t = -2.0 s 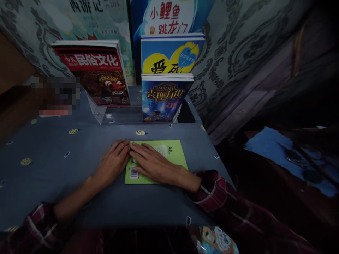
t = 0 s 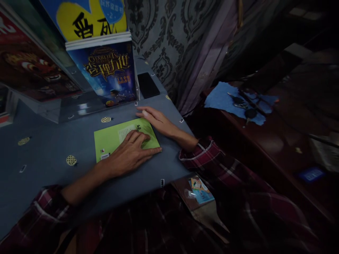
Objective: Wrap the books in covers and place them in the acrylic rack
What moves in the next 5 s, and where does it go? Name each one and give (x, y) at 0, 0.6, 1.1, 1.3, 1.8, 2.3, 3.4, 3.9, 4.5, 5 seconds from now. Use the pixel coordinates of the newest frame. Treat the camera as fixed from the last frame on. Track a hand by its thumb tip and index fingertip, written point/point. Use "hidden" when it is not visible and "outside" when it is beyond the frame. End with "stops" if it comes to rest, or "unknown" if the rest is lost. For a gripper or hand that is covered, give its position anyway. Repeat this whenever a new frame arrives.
green paperback with guitar boy cover: (126, 141) (127, 143) (125, 143) (123, 144) (123, 144) (129, 142) (105, 146) (108, 145) (109, 145) (103, 136)
left hand: (151, 155)/(162, 150) (103, 134)/(112, 129) (95, 134)/(101, 132) (95, 134)/(101, 132) (96, 135)/(101, 131) (131, 164)/(130, 143) unknown
right hand: (140, 111)/(133, 108) (136, 126)/(130, 116) (99, 155)/(86, 153) (101, 168)/(86, 170) (110, 165)/(99, 164) (135, 130)/(128, 127) (128, 126)/(129, 127) (122, 117)/(111, 115) (125, 116)/(116, 118) (136, 119)/(130, 121)

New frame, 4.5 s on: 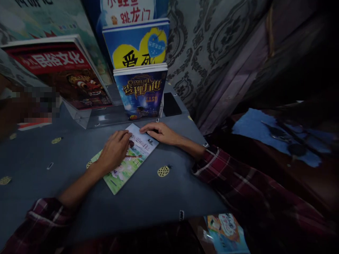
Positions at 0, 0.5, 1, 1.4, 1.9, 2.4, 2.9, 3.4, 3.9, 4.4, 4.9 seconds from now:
green paperback with guitar boy cover: (127, 157) (124, 148) (125, 148) (125, 149) (127, 157) (126, 152) (123, 151) stops
left hand: (129, 140)/(133, 135) (150, 155)/(144, 145) (147, 151)/(144, 149) (147, 152)/(144, 149) (120, 151)/(124, 144) (116, 165)/(118, 150) (114, 179)/(122, 168) (106, 179)/(121, 172) (108, 180)/(121, 172) (113, 185)/(124, 176) (98, 183)/(106, 168)
right hand: (147, 131)/(138, 132) (158, 137)/(152, 138) (159, 134)/(153, 134) (159, 135)/(152, 136) (154, 149)/(149, 146) (150, 138)/(145, 138) (148, 143)/(142, 141) (137, 173)/(128, 172) (134, 183)/(117, 179) (135, 194)/(124, 194) (136, 189)/(126, 188)

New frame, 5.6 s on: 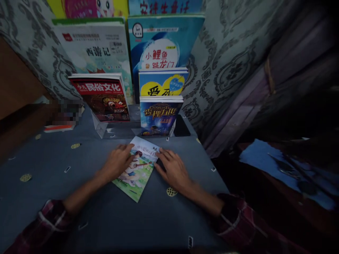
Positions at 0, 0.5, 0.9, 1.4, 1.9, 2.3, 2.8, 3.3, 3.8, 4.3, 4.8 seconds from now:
green paperback with guitar boy cover: (137, 168) (141, 181) (139, 176) (123, 153) (127, 151) (112, 141) (100, 137) (98, 119) (99, 90) (107, 93) (111, 95)
left hand: (133, 154)/(134, 147) (131, 151)/(131, 152) (125, 147)/(131, 149) (96, 140)/(105, 144) (113, 158)/(119, 148) (103, 147)/(104, 140) (92, 134)/(91, 126) (86, 115)/(82, 106) (89, 101)/(86, 93) (92, 104)/(91, 103) (94, 106)/(91, 99)
right hand: (155, 163)/(155, 155) (150, 167)/(149, 156) (150, 162)/(151, 152) (144, 159)/(137, 157) (145, 164)/(137, 156) (131, 150)/(123, 144) (127, 132)/(116, 125) (125, 115)/(115, 104) (122, 95)/(116, 89) (124, 102)/(119, 95) (124, 109)/(127, 93)

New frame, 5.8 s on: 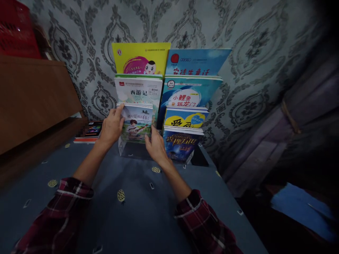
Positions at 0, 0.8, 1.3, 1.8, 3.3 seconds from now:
left hand: (123, 118)/(123, 104) (122, 119)/(122, 110) (121, 119)/(123, 113) (122, 120)/(124, 114) (121, 119)/(123, 110)

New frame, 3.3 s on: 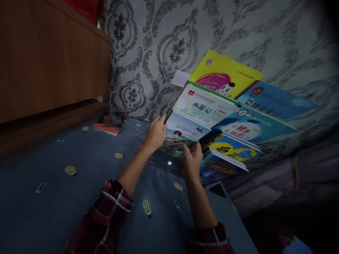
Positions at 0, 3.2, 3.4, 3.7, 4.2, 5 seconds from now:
green paperback with guitar boy cover: (183, 136) (175, 134) stops
right hand: (184, 144)/(191, 134) (185, 145)/(188, 132) (187, 144)/(192, 133) (228, 147)/(230, 134) (189, 202)/(181, 201) (178, 214)/(172, 215)

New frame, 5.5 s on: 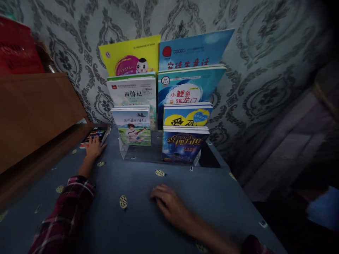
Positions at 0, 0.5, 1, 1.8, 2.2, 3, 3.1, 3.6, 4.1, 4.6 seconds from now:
black paperback with colourful pictures: (96, 136) (93, 138) (95, 139) (92, 145) (94, 154) (103, 171) (105, 174) (137, 197) (158, 203) (157, 204)
left hand: (106, 142)/(99, 136) (102, 146)/(96, 140) (95, 145)/(94, 146) (90, 155)/(96, 146) (91, 165)/(98, 158) (99, 165)/(97, 161) (100, 168)/(96, 165) (122, 190)/(114, 188) (138, 192)/(138, 192) (143, 191)/(151, 187)
right hand: (158, 198)/(150, 201) (157, 198)/(149, 202) (157, 198)/(149, 202) (157, 197)/(149, 201) (156, 197)/(149, 201) (156, 197)/(148, 201) (157, 195)/(149, 198) (153, 209)/(144, 211) (149, 214)/(140, 208) (148, 211)/(147, 189)

